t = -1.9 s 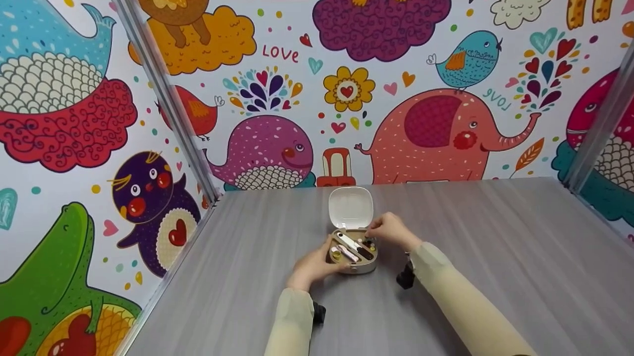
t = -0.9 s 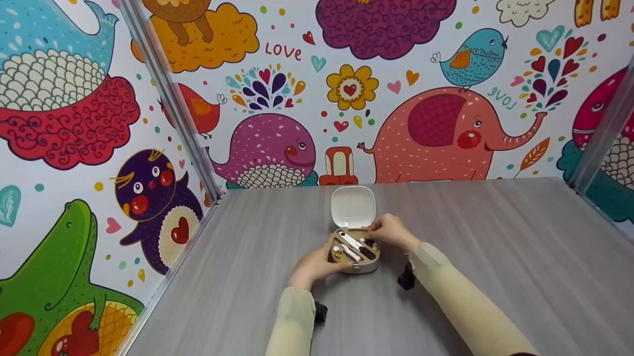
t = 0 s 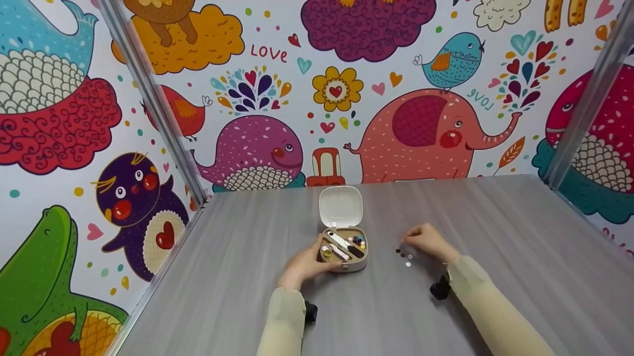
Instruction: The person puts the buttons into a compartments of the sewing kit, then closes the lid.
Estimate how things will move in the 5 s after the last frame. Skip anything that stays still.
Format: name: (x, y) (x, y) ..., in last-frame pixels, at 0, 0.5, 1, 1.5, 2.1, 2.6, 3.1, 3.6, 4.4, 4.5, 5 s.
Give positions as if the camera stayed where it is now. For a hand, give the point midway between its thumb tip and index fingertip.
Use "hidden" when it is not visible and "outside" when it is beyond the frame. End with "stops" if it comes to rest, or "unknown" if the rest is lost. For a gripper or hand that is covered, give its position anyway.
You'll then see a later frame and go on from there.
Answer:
translucent pale button: (409, 256) (409, 256) (410, 257) (410, 256) (410, 249) (403, 237) (389, 241) (371, 233) (357, 230) stops
right hand: (402, 245) (409, 260) (409, 261) (411, 261) (410, 252) (404, 240) (390, 242) (372, 236) (358, 236) stops

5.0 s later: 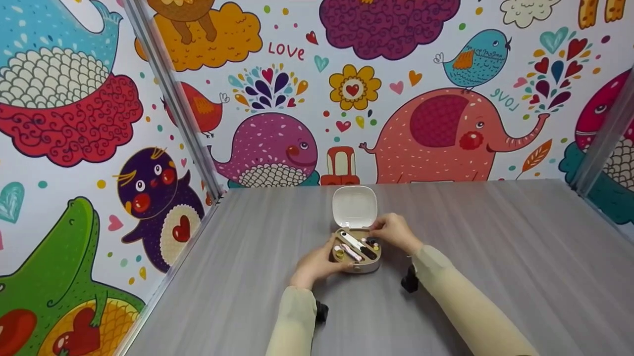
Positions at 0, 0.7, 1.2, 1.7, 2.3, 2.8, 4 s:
black button: (412, 254) (412, 254) (412, 254) (411, 253) (411, 253) (413, 255) (415, 238)
right hand: (370, 238) (394, 237) (411, 252) (410, 257) (411, 256) (414, 258) (417, 242)

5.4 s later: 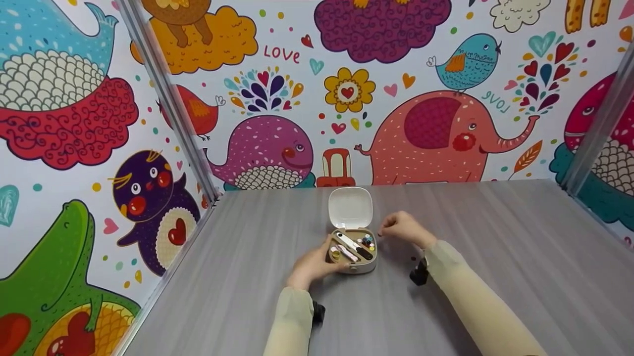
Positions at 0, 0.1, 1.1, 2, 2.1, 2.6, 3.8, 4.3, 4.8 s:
black button: (379, 234) (378, 234) (362, 232) hidden hidden hidden hidden hidden hidden
right hand: (380, 238) (378, 238) (363, 237) (357, 240) (358, 240) (358, 240) (399, 245) (412, 259) (412, 263)

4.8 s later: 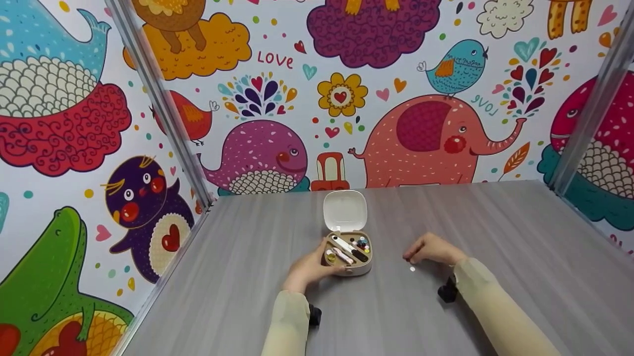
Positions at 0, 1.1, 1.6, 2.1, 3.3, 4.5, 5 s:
maroon button: (407, 259) (409, 258) (408, 252) (406, 243) (374, 241) (357, 235) hidden
right hand: (407, 264) (410, 262) (409, 256) (407, 247) (375, 243) (357, 241) (357, 242)

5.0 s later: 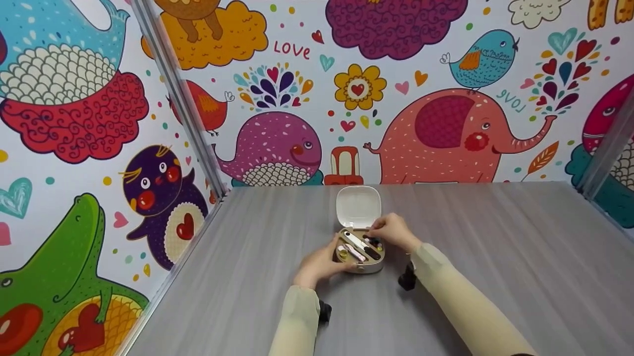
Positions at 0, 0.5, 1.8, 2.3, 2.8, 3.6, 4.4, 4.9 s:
white button: (426, 269) (426, 269) (426, 269) (425, 269) (428, 270) (422, 256) (413, 250) (387, 236)
right hand: (369, 239) (384, 237) (425, 273) (425, 273) (428, 275) (421, 259) (413, 252) (387, 239)

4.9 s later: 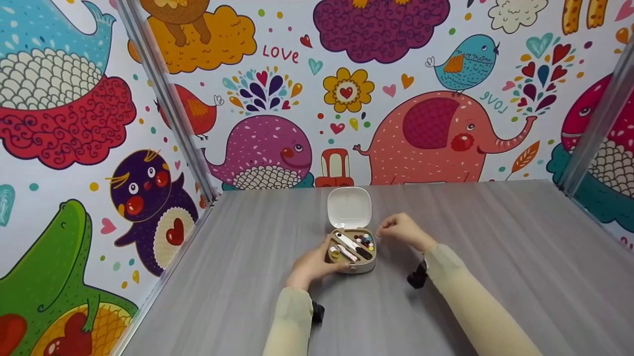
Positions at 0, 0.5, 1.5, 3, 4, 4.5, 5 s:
white button: (377, 236) (358, 232) hidden hidden hidden hidden hidden
left hand: (339, 253) (339, 253) (338, 253) (320, 237) (323, 201) (325, 197) (325, 195)
right hand: (378, 239) (359, 235) (351, 237) (385, 229) (367, 252) stops

